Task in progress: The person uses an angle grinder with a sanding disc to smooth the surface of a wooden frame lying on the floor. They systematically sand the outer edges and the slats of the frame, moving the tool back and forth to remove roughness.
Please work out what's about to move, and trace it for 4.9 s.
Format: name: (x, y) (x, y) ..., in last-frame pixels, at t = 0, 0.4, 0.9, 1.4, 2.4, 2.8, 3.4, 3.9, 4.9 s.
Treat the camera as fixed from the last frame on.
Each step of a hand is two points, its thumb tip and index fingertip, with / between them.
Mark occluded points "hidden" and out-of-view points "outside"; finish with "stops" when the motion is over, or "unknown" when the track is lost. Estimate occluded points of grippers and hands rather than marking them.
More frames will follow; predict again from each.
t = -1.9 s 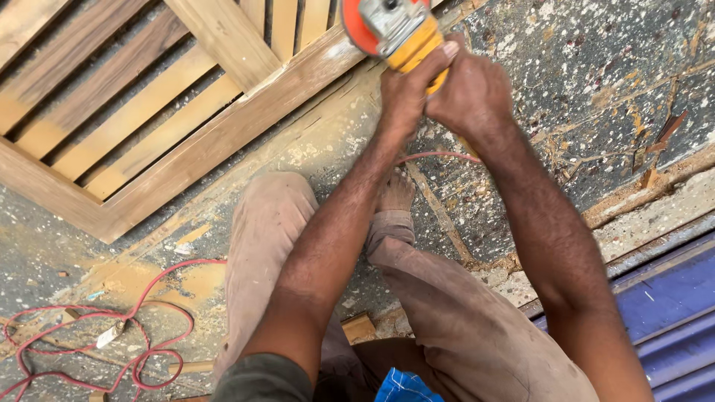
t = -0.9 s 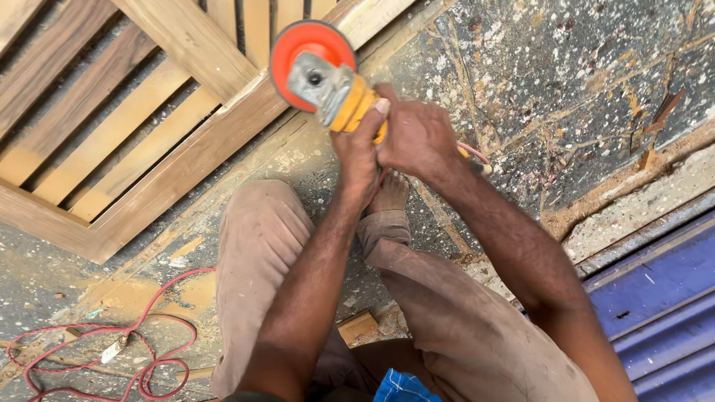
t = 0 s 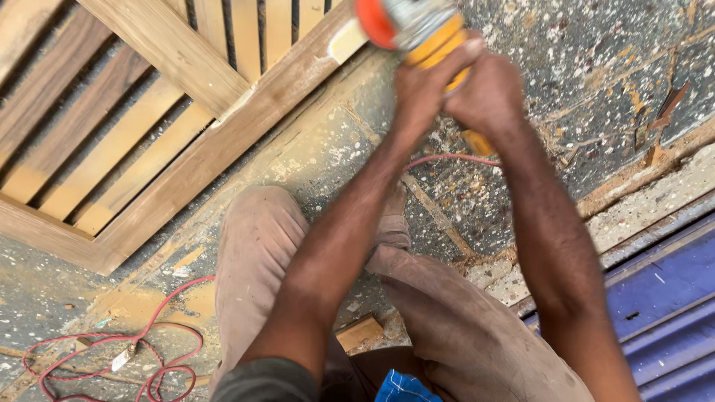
yellow corded angle grinder with orange disc: (436, 47) (384, 95) (514, 35) (342, 108) (418, 60) (408, 74) (411, 61) (324, 138) (288, 156)
left hand: (468, 52)/(465, 38) (412, 102)/(408, 87) (543, 19)/(533, 11) (373, 105)/(366, 91) (447, 69)/(441, 60) (436, 78)/(434, 68) (438, 66)/(436, 56) (347, 142)/(344, 130) (307, 156)/(309, 142)
right hand: (448, 95)/(465, 82) (395, 132)/(415, 84) (505, 50)/(533, 35) (378, 134)/(380, 88) (429, 105)/(448, 67) (418, 105)/(438, 67) (422, 102)/(437, 69) (338, 165)/(348, 125) (309, 181)/(313, 138)

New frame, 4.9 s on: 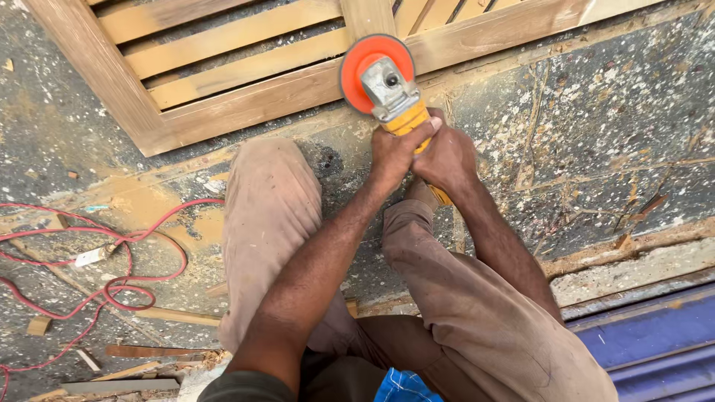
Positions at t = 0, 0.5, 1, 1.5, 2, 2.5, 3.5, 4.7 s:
yellow corded angle grinder with orange disc: (404, 116) (412, 2) (403, 84) outside (416, 111) (381, 41) (409, 109) (408, 84)
left hand: (434, 120)/(430, 112) outside (434, 87)/(430, 77) outside (444, 121)/(438, 111) (410, 43)/(407, 36) (434, 115)/(432, 106) (435, 99)/(433, 92)
right hand: (410, 145)/(428, 111) outside (412, 119)/(428, 100) (411, 19)/outside (417, 140)/(436, 110) (387, 82)/(410, 42) (407, 138)/(428, 110) (413, 117)/(432, 92)

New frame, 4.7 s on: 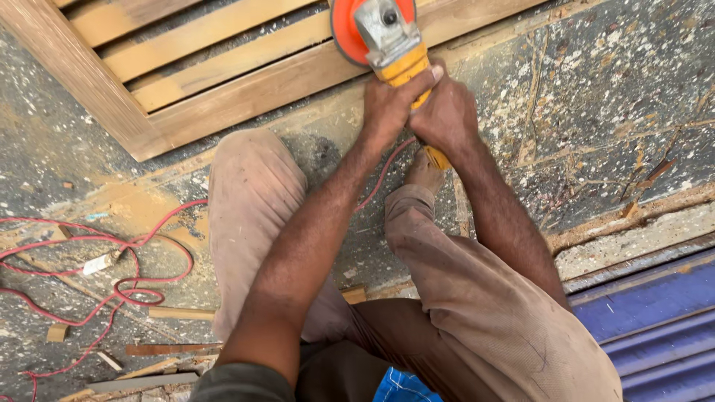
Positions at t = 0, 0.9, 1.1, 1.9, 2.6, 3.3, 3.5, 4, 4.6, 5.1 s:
yellow corded angle grinder with orange disc: (403, 67) (546, 71) (464, 101) (498, 67) (551, 36) outside outside (664, 2) outside outside
left hand: (432, 81)/(430, 74) (571, 88)/(556, 82) (498, 111)/(494, 100) (537, 76)/(530, 68) (580, 41)/(567, 34) outside outside outside outside outside
right hand: (410, 101)/(428, 73) (519, 104)/(531, 100) (459, 134)/(476, 114) (498, 103)/(515, 83) (568, 65)/(581, 14) (695, 24)/outside outside (667, 43)/(674, 17) (671, 35)/outside outside

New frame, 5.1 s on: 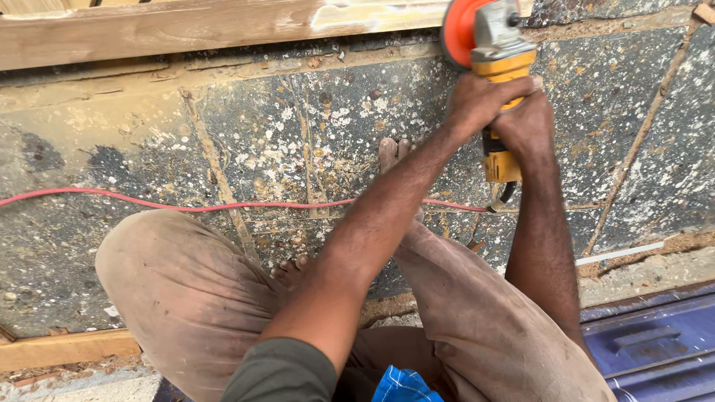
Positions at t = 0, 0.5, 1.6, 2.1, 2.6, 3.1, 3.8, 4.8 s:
yellow corded angle grinder with orange disc: (502, 71) (342, 69) (487, 72) (345, 37) (458, 42) (524, 48) (365, 63) (511, 60)
left hand: (529, 88)/(517, 83) (377, 73)/(370, 63) (514, 82)/(506, 76) (379, 45)/(367, 34) (484, 50)/(479, 43) (557, 55)/(549, 52) (399, 67)/(388, 56) (540, 68)/(535, 63)
right hand: (484, 111)/(505, 104) (369, 108)/(380, 70) (473, 111)/(491, 101) (368, 84)/(388, 57) (453, 75)/(483, 57) (512, 81)/(534, 74) (389, 109)/(403, 86) (500, 93)/(524, 84)

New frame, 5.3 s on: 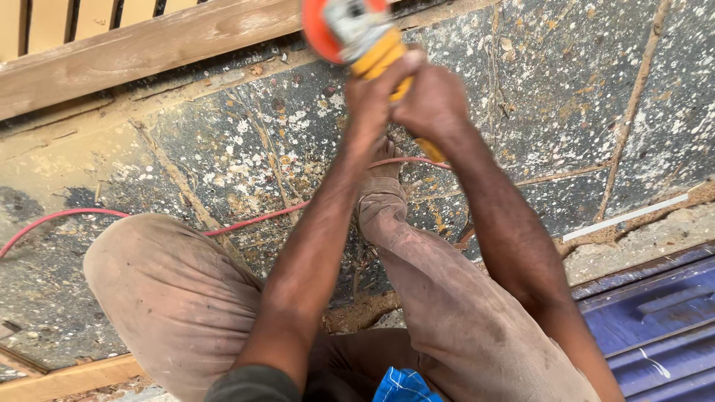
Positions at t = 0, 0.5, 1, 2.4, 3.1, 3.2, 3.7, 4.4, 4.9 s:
yellow corded angle grinder with orange disc: (380, 57) (398, 64) (503, 45) (495, 23) (487, 16) (488, 10) (462, 46) (475, 33) (482, 17)
left hand: (410, 63)/(402, 54) (424, 69)/(421, 57) (534, 52)/(525, 48) outside outside outside (496, 56)/(484, 54) (508, 50)/(494, 48) outside
right hand: (401, 102)/(414, 82) (401, 95)/(427, 60) (487, 81)/(514, 73) (476, 4)/outside (468, 10)/(493, 3) outside (450, 89)/(469, 75) (459, 79)/(474, 75) outside

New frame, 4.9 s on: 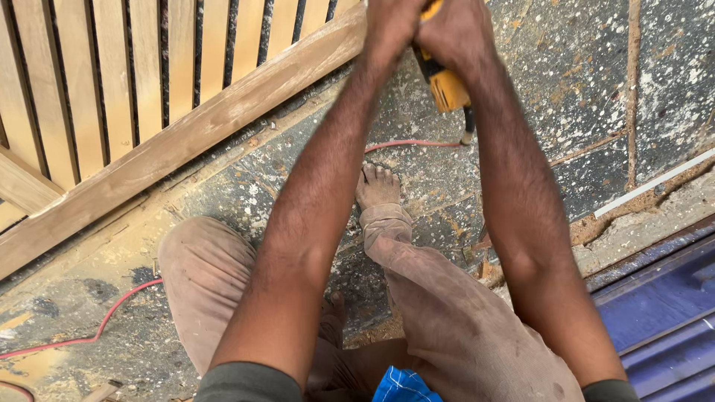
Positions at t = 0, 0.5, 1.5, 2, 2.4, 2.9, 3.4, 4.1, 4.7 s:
yellow corded angle grinder with orange disc: (438, 47) (430, 60) (430, 58) (370, 98) (444, 74) (445, 75) (446, 79) (440, 50) (369, 110)
left hand: outside/(431, 1) (460, 68)/(450, 62) (460, 68)/(453, 62) (402, 101)/(397, 93) (473, 83)/(462, 81) (470, 91)/(461, 85) (476, 93)/(466, 88) (461, 45)/(456, 41) (400, 114)/(398, 103)
right hand: (413, 38)/(438, 17) (422, 100)/(443, 87) (427, 101)/(448, 87) (386, 132)/(400, 103) (437, 112)/(453, 104) (437, 117)/(451, 109) (442, 119)/(454, 112) (434, 81)/(457, 64) (383, 142)/(397, 110)

